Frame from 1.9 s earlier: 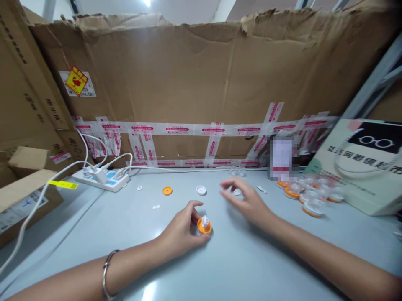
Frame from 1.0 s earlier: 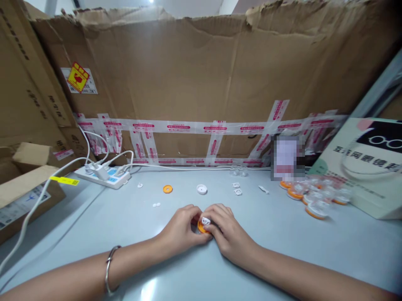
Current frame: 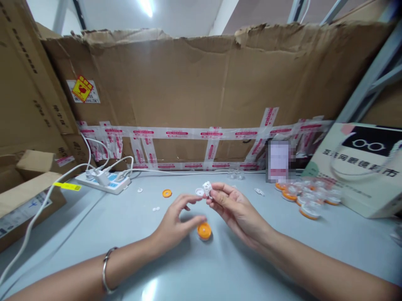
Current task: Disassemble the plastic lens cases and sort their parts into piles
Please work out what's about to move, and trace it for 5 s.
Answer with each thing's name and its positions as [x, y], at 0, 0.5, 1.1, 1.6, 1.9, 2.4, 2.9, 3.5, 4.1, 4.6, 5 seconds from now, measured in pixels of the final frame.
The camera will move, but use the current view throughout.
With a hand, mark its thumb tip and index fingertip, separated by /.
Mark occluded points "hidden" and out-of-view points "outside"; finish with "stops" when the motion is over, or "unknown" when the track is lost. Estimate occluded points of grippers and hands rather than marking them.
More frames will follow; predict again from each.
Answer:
white lens holder stem: [207, 189] [204, 196] [206, 202] [207, 206] [209, 211] [205, 206] [200, 210] [199, 207] [203, 208] [204, 211] [206, 210]
white slotted lens basket cover: [207, 186] [204, 195] [207, 202] [209, 206] [211, 211] [209, 206] [213, 205] [230, 192] stops
left hand: [205, 217]/[204, 201] [207, 201]/[208, 196] [204, 207]/[209, 198] [200, 212]/[214, 202] [201, 217]/[214, 207] [201, 210]/[209, 202] [198, 213]/[204, 207] [196, 211]/[202, 204] [201, 206]/[206, 206] [201, 210]/[210, 210] [205, 213]/[210, 208]
right hand: [212, 193]/[211, 188] [209, 198]/[208, 201] [210, 197]/[203, 203] [211, 203]/[202, 200] [208, 211]/[198, 204] [208, 200]/[203, 204] [211, 199]/[211, 203] [230, 188]/[230, 190] [208, 206]/[201, 204] [206, 208]/[204, 205] [207, 209]/[212, 212]

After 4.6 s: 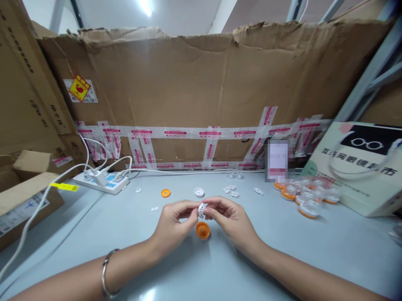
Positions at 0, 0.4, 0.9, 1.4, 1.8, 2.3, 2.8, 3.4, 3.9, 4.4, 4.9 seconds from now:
white slotted lens basket cover: [202, 209] [205, 209] [205, 209] [205, 213] [205, 213] [205, 210] [206, 211] [208, 212] [229, 194] stops
left hand: [198, 210]/[207, 209] [203, 213]/[207, 208] [200, 213]/[208, 205] [202, 215]/[207, 209] [200, 217]/[206, 211] [200, 215]/[204, 209] [200, 216]/[202, 209] [200, 218]/[202, 211] [198, 215]/[199, 209] [199, 216]/[200, 211] [203, 221]/[205, 205]
right hand: [203, 208]/[202, 204] [205, 208]/[209, 211] [206, 209]/[201, 207] [204, 214]/[197, 213] [204, 213]/[196, 213] [203, 207]/[200, 211] [202, 210]/[204, 210] [205, 213]/[209, 215] [231, 189]/[232, 192] [211, 199]/[210, 202] [201, 210]/[203, 212]

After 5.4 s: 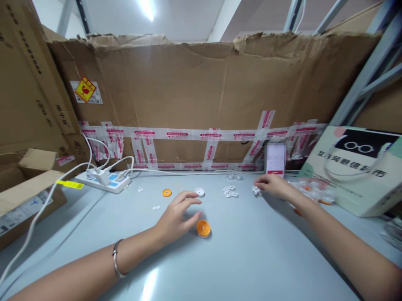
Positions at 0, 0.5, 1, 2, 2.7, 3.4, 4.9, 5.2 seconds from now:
orange round lens case cap: [203, 227] [204, 227] [203, 224] [204, 193] stops
left hand: [199, 212]/[202, 206] [208, 251]/[202, 219] [204, 238]/[201, 223] [200, 239]/[203, 224] [206, 236]/[205, 221] [204, 221]/[202, 221] [159, 210]/[164, 201] [147, 221]/[160, 215]
right hand: [257, 185]/[255, 189] [228, 184]/[230, 188] [202, 235]/[204, 225] [204, 197]/[203, 196] [204, 239]/[204, 216] [205, 230]/[204, 219] [205, 233]/[207, 223] [205, 233]/[208, 222]

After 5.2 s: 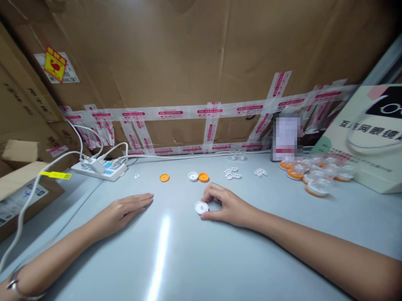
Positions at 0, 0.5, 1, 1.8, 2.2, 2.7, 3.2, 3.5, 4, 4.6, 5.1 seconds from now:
left hand: [140, 209]/[154, 202] [145, 195]/[152, 191] [201, 211]/[205, 210] [208, 215]/[202, 216] [146, 196]/[149, 197] [119, 209]/[129, 209] [173, 209]/[176, 209] [198, 206]/[195, 209] [198, 207]/[196, 208] [198, 210]/[193, 212] [191, 199]/[191, 202]

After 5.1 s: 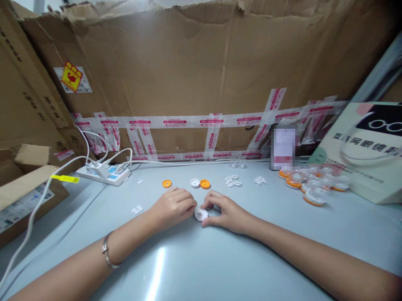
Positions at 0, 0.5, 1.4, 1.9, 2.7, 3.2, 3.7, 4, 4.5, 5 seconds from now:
white round gear housing: [201, 214] [201, 215] [201, 215] [202, 217] [184, 187] [159, 185] stops
small white drive gear: hidden hidden hidden hidden [202, 219] [202, 219] [204, 220] [192, 212] [120, 181] [131, 186]
left hand: [195, 205]/[195, 207] [127, 195]/[128, 197] [130, 198]/[131, 197] [196, 228]/[196, 215] [179, 194]/[182, 196] [154, 186]/[159, 189] [201, 222]/[207, 220] [191, 211]/[192, 215] [121, 184]/[120, 185] [132, 185]/[131, 186]
right hand: [201, 227]/[203, 214] [200, 226]/[202, 214] [202, 227]/[202, 215] [204, 228]/[201, 215] [205, 216]/[201, 190] [207, 210]/[202, 198] [207, 205]/[203, 200] [209, 202]/[205, 197] [303, 176]/[316, 178] [305, 197]/[305, 193]

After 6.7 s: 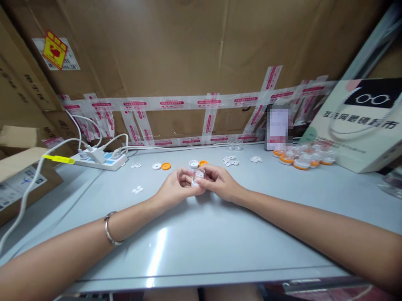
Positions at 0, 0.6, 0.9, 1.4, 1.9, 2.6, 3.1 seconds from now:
clear plastic lens case cup: [199, 175] [198, 173] [198, 173] [201, 171] [252, 131] [248, 146] [248, 142]
left hand: [207, 191]/[193, 177] [204, 186]/[191, 168] stops
right hand: [195, 181]/[201, 182] [198, 180]/[192, 168] [198, 177]/[192, 175] [195, 182]/[192, 173] [247, 129]/[252, 125] [244, 146]/[249, 140] [192, 185]/[196, 187]

